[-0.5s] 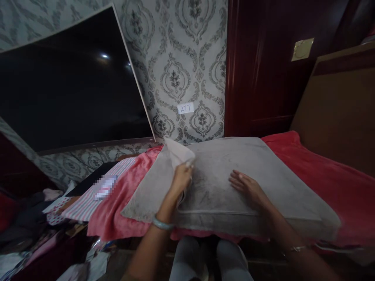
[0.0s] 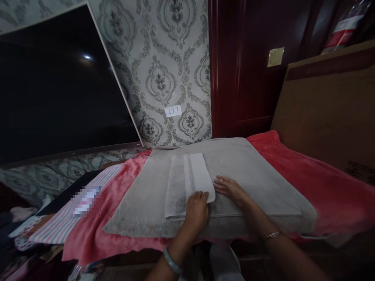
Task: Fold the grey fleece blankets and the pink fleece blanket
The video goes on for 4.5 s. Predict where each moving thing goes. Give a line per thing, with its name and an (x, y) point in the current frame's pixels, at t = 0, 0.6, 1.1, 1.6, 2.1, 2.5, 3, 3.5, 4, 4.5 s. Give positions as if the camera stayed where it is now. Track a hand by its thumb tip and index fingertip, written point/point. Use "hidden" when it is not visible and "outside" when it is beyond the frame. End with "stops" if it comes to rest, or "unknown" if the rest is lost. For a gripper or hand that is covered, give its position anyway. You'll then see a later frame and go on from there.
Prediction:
grey fleece blanket with striped border: (208, 183) (207, 183) (209, 183) (211, 182) (213, 181) stops
left hand: (203, 204)/(208, 193) (195, 211)/(203, 195) (205, 209)/(214, 198) (209, 211)/(217, 199) (195, 198)/(193, 186) (195, 201)/(192, 188) (196, 202)/(192, 188) (200, 177)/(200, 169) (208, 159)/(207, 154) (207, 159)/(206, 154)
right hand: (217, 180)/(215, 176) (201, 163)/(199, 159) (206, 166)/(204, 159) (211, 167)/(207, 159) (214, 176)/(212, 165) (211, 182)/(208, 170) (211, 188)/(210, 177) (201, 200)/(199, 185) (203, 206)/(198, 186) (202, 207)/(198, 187)

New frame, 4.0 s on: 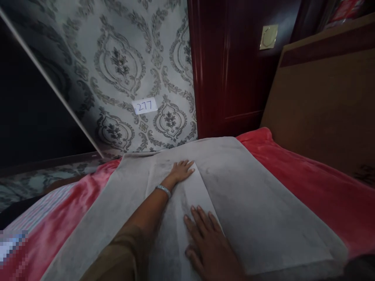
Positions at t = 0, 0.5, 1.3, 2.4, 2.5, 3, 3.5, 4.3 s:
grey fleece blanket with striped border: (208, 207) (208, 207) (208, 207) (208, 207) (208, 207) (208, 203) (210, 205) (193, 201)
left hand: (194, 170)/(193, 163) (193, 170)/(192, 162) (185, 207)/(184, 189) (208, 233)/(204, 208) (208, 233)/(204, 208) (207, 233)/(204, 208) (207, 235)/(204, 209) (168, 201)/(169, 189)
right hand: (190, 253)/(182, 219) (189, 254)/(182, 220) (189, 245)/(187, 219) (305, 223)/(299, 212) (305, 225)/(301, 214) (308, 229)/(318, 230) (289, 221)/(290, 216) (195, 270)/(177, 238)

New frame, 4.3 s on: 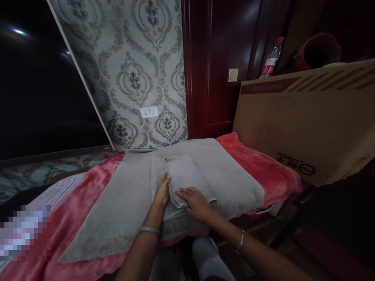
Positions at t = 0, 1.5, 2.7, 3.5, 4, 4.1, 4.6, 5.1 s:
grey fleece blanket with striped border: (185, 181) (180, 182) (183, 186) (181, 190) (180, 184) stops
left hand: (169, 176)/(168, 171) (168, 164)/(168, 165) (163, 160)/(163, 157) (165, 162)/(163, 157) unknown
right hand: (187, 208)/(176, 194) (177, 208)/(164, 201) (174, 213)/(164, 203) (176, 188)/(175, 176) (170, 214)/(163, 197) (170, 214)/(163, 197) (173, 216)/(164, 204) (186, 173)/(183, 166)

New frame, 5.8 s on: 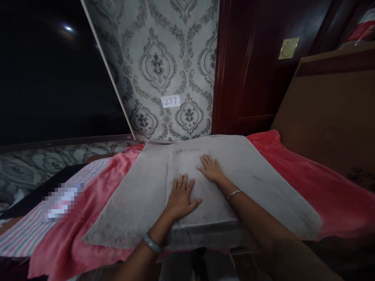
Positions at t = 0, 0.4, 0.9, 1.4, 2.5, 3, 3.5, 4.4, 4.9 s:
grey fleece blanket with striped border: (199, 184) (199, 184) (199, 184) (199, 184) (199, 184) (199, 184) (198, 179) (193, 184) (220, 233)
left hand: (200, 201)/(195, 181) (200, 203)/(194, 182) (197, 205)/(195, 186) (197, 199)/(194, 185) (179, 226)/(189, 212) (171, 226)/(190, 213) (181, 217)/(190, 210) (164, 219)/(174, 198) (192, 225)/(199, 205)
right hand: (199, 164)/(201, 156) (185, 160)/(186, 153) (179, 161)/(177, 155) (190, 177)/(187, 168) (232, 221)/(224, 202) (223, 226)/(214, 205) (207, 225)/(197, 206) (221, 203)/(210, 195) (309, 259)/(277, 232)

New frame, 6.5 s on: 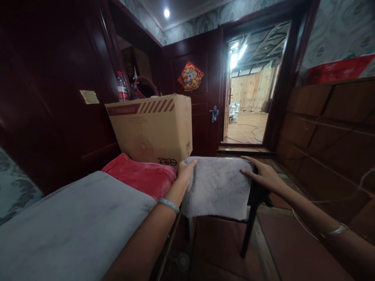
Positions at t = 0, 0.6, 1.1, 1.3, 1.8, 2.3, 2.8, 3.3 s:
grey fleece blanket with striped border: (217, 184) (222, 185) (224, 181) (223, 181) (225, 187) (225, 187) hidden hidden
left hand: (200, 161)/(195, 163) (203, 171)/(196, 159) (214, 180)/(206, 161) (214, 179)/(206, 161) (155, 214)/(160, 192) outside unknown
right hand: (242, 168)/(240, 157) (237, 173)/(236, 157) (234, 177)/(232, 161) (234, 177)/(231, 161) (236, 180)/(232, 163) (166, 228)/(158, 211) (106, 269)/(102, 255) (110, 271)/(108, 254)

